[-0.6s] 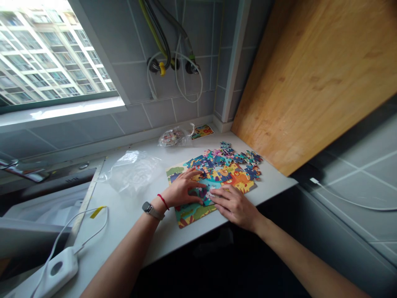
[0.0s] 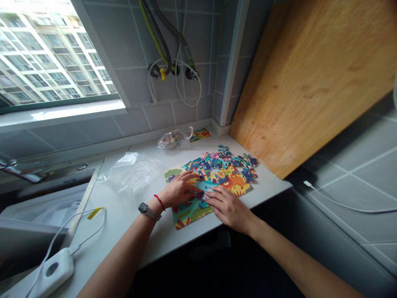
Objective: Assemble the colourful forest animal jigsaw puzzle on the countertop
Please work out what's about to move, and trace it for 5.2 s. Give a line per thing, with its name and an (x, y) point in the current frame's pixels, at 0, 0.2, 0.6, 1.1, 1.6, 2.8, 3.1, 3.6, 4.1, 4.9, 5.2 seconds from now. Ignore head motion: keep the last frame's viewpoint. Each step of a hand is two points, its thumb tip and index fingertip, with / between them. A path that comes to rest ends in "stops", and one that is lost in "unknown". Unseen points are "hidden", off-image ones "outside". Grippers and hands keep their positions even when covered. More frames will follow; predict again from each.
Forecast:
left hand: (196, 195)/(202, 193) (196, 196)/(202, 194) (188, 175)/(191, 171) (179, 169)/(182, 169) (169, 166)/(171, 165) (153, 218)/(154, 209) (151, 219)/(152, 206) (152, 219)/(153, 211) stops
right hand: (213, 206)/(203, 202) (212, 206)/(202, 202) (222, 208)/(214, 204) (228, 201)/(224, 196) (229, 203)/(227, 203) (235, 197)/(230, 199) (233, 196)/(229, 199) (231, 192)/(225, 187) (250, 168)/(253, 166) (254, 166)/(256, 165) (255, 165)/(258, 167)

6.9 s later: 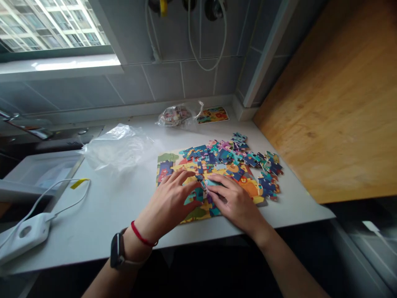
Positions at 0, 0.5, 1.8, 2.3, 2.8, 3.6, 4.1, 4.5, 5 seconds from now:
left hand: (197, 199)/(201, 186) (191, 196)/(203, 190) (213, 246)/(209, 243) unknown
right hand: (211, 191)/(203, 189) (212, 193)/(203, 191) (210, 192)/(204, 192) (208, 192)/(204, 189) (209, 193)/(203, 190) (192, 158)/(187, 153) (193, 156)/(189, 154) (204, 156)/(201, 148) (210, 157)/(207, 144)

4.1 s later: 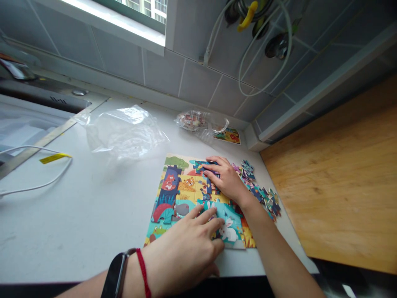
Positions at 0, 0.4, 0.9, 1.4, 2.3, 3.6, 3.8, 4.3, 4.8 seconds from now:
left hand: (224, 274)/(220, 250) (220, 273)/(220, 249) (221, 271)/(221, 250) (225, 271)/(224, 251) (223, 274)/(228, 253) (155, 212)/(177, 184) (152, 210)/(174, 188) (150, 212)/(172, 191) (160, 203)/(173, 184)
right hand: (205, 171)/(201, 166) (214, 174)/(213, 164) (220, 176)/(219, 162) (235, 173)/(229, 164) (215, 198)/(209, 172) (202, 195)/(198, 183) (202, 195)/(198, 182) (201, 194)/(195, 183) (209, 193)/(203, 181)

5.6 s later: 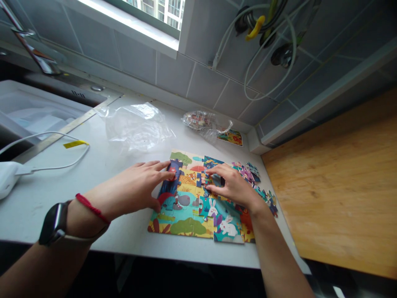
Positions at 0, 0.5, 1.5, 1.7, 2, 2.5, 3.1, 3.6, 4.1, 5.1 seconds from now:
dark blue jigsaw piece: hidden hidden hidden hidden hidden hidden (273, 206) (275, 209) (269, 214) (245, 217)
left hand: (156, 205)/(174, 176) (167, 194)/(179, 170) (180, 191)/(185, 173) (178, 188)/(184, 171) (178, 190)/(185, 173) (179, 189)/(184, 172) (180, 191)/(184, 174) (185, 197)/(186, 177) (184, 197)/(187, 176) (178, 187)/(183, 173)
right hand: (208, 187)/(204, 174) (234, 158)/(233, 156) (252, 180)/(256, 180) (254, 182)/(253, 176) (254, 182)/(243, 170) (265, 177)/(258, 167) (276, 220)/(275, 208) (277, 218)/(271, 205) (268, 222)/(265, 206) (247, 230)/(242, 212)

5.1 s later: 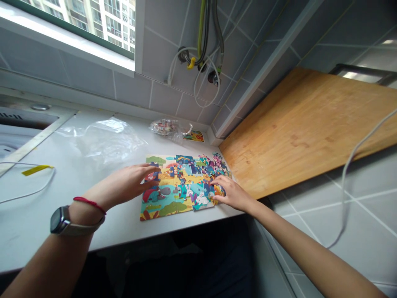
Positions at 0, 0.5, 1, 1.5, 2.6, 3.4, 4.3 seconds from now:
dark blue jigsaw piece: (212, 189) (199, 184) (181, 180) (179, 180) (176, 176) (177, 175) (180, 176)
left hand: (159, 181)/(160, 171) (167, 198)/(172, 188) (172, 211)/(175, 194) (176, 210)/(178, 195) (185, 215)/(187, 188) (182, 215)/(184, 190) (179, 213)/(183, 192)
right hand: (214, 196)/(209, 186) (202, 193)/(197, 181) (181, 188)/(178, 177) (180, 186)/(178, 179) (182, 181)/(174, 178) (181, 177)/(173, 171) (186, 181)/(178, 175)

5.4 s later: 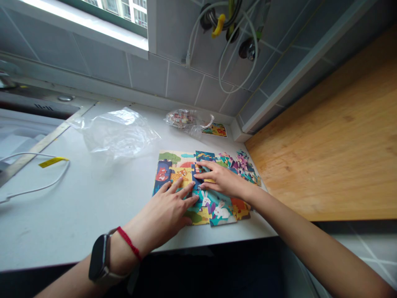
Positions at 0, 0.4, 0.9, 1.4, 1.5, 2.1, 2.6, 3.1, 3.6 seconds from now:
left hand: (188, 219)/(198, 199) (192, 208)/(194, 201) (192, 202)/(195, 196) (192, 200)/(196, 195) (192, 200)/(197, 196) (191, 176)/(195, 166) (190, 178)/(195, 171) (193, 178)/(198, 172) (193, 176)/(197, 173)
right hand: (201, 186)/(194, 178) (199, 186)/(191, 179) (205, 178)/(198, 172) (239, 165)/(232, 165) (241, 163)/(233, 165) (226, 165)/(221, 164) (207, 161)/(202, 153) (207, 162)/(203, 158) (260, 135)/(247, 131)

